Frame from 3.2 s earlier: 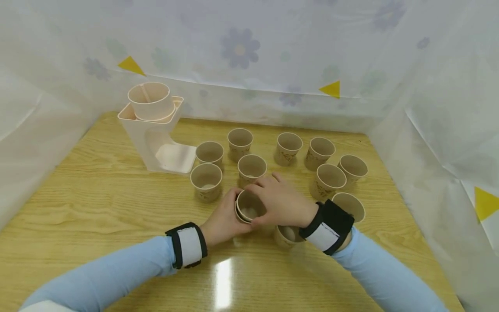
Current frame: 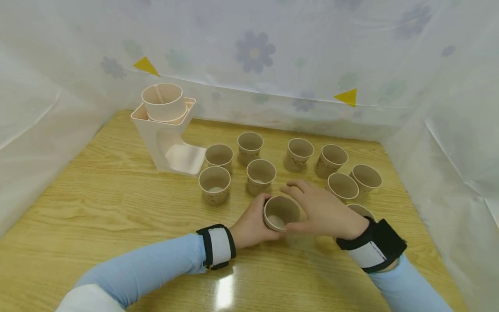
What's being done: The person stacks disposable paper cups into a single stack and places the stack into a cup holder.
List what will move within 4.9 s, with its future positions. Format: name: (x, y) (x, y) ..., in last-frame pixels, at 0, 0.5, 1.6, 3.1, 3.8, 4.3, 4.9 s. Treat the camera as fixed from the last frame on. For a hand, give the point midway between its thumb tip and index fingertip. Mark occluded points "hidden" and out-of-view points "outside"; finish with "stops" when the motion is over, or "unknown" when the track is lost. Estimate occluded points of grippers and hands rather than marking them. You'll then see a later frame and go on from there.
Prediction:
brown paper cup: (277, 231) (279, 230) (288, 230) stops
brown paper cup: (281, 214) (282, 214) (291, 213) hidden hidden hidden hidden
brown paper cup: (359, 212) (348, 223) (349, 217) (292, 210) stops
right hand: (286, 209) (346, 212) (350, 212) (290, 208) (286, 214) (329, 183) (336, 186)

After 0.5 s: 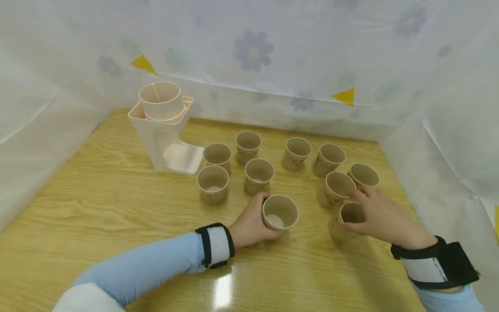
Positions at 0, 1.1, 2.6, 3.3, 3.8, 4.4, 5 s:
brown paper cup: (346, 222) (347, 216) (290, 209) stops
right hand: (344, 211) (347, 211) (289, 207) (285, 214) (327, 182) (334, 185) (332, 184)

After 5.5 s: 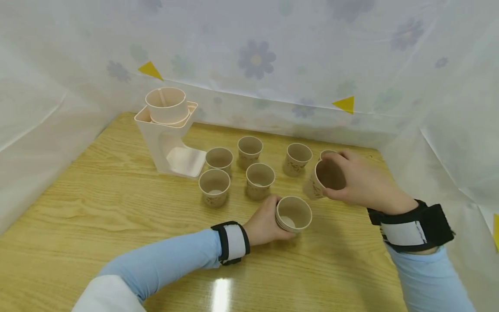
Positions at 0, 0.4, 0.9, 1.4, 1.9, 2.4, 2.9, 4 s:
brown paper cup: (324, 179) (310, 195) (301, 203) (294, 211) (295, 212) (295, 213) stops
brown paper cup: (360, 181) (360, 181) (360, 181) (360, 181) (360, 181) (354, 188) (354, 187) (309, 194)
right hand: (325, 174) (309, 188) (298, 199) (290, 211) (294, 202) (354, 170) (360, 176) (317, 186)

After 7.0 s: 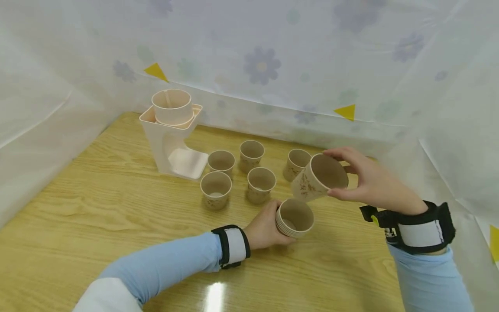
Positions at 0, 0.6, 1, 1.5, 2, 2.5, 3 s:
brown paper cup: (320, 178) (304, 203) (299, 212) (297, 215) stops
left hand: (293, 224) (293, 223) (293, 223) (293, 224) (290, 222) (231, 176) (223, 179)
right hand: (327, 173) (307, 199) (300, 210) (300, 215) (295, 221) stops

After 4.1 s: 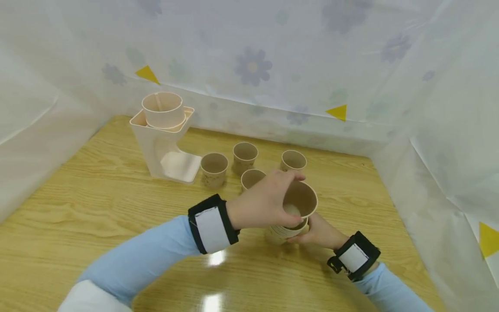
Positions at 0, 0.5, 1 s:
brown paper cup: (297, 203) (296, 214) (293, 215)
left hand: (304, 199) (301, 210) (299, 208)

